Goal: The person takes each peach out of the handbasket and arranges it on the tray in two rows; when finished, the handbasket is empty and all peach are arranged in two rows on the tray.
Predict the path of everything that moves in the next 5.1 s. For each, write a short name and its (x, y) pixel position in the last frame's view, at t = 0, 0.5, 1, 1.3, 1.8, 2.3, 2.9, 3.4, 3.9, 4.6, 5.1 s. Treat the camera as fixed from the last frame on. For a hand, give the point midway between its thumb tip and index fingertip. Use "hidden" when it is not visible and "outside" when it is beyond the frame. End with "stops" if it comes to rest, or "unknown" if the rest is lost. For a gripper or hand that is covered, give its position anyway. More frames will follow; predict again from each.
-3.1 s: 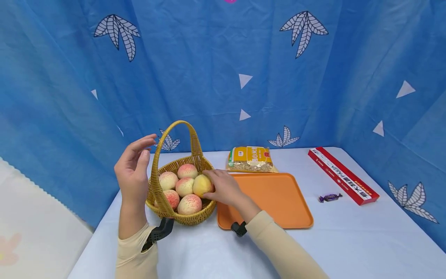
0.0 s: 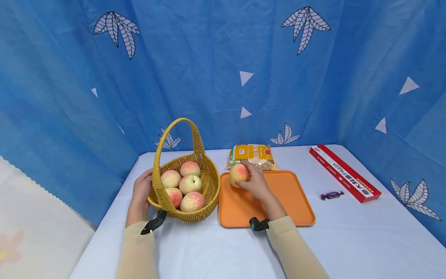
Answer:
right hand: (238, 172) (236, 177) (236, 172) (229, 170) (205, 172) (192, 175) (184, 179) (182, 183) (186, 183) (186, 180) (188, 172)

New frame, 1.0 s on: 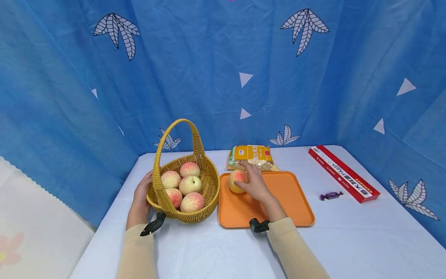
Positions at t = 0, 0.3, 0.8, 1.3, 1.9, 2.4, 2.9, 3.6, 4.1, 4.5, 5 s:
pink and cream peach: (190, 186) (190, 186) (190, 186) (190, 186) (190, 186) (189, 186) (191, 186) (190, 182) (191, 177) (196, 171) (205, 172)
right hand: (236, 173) (229, 171) (205, 173) (192, 176) (184, 180) (182, 184) (186, 184) (186, 181) (189, 173) (196, 168) (208, 170)

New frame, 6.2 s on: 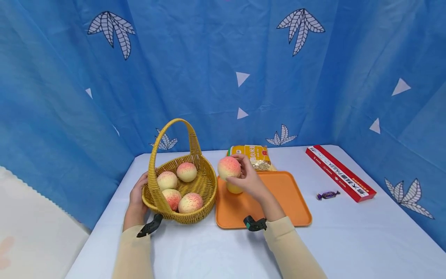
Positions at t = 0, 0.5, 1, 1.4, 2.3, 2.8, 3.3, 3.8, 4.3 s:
pink and cream peach: (229, 169) (245, 163) (254, 167) (257, 171) (256, 179) stops
right hand: (229, 167) (243, 159) (253, 164) (255, 169) (254, 178) (253, 176) (249, 169) (238, 167) (218, 175)

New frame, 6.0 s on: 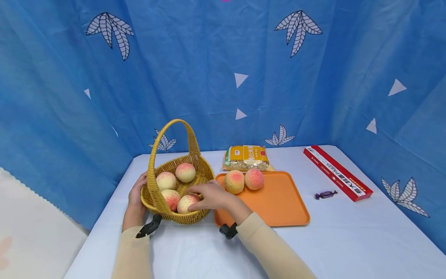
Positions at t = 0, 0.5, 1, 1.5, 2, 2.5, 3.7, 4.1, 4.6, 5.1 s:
cream peach with pink speckles: (188, 205) (188, 205) (189, 203) (188, 199) (190, 197) (192, 194) (224, 175) (233, 170) (243, 166) (252, 164)
right hand: (184, 203) (183, 204) (183, 202) (184, 198) (188, 194) (193, 191) (224, 171) (233, 165) (244, 161) (252, 160)

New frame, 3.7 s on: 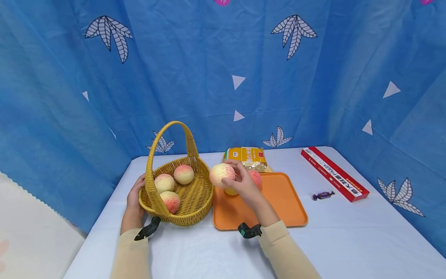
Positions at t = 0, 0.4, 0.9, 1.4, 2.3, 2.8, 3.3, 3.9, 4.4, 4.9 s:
cream peach with pink speckles: (222, 176) (231, 171) (241, 167) (250, 165) (267, 167) (271, 173) (272, 178) stops
right hand: (222, 172) (231, 166) (242, 162) (250, 161) (269, 161) (274, 165) (274, 172) (276, 170) (276, 166) (272, 163)

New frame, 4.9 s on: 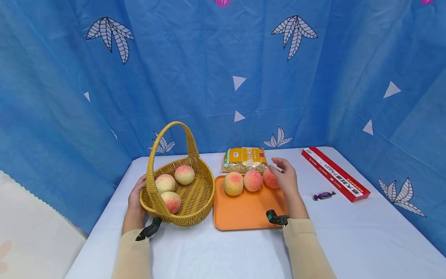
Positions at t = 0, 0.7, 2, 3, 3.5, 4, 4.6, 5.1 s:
right hand: (272, 163) (247, 164) (208, 185) (182, 195) (172, 200) (165, 203) (169, 204) (171, 203)

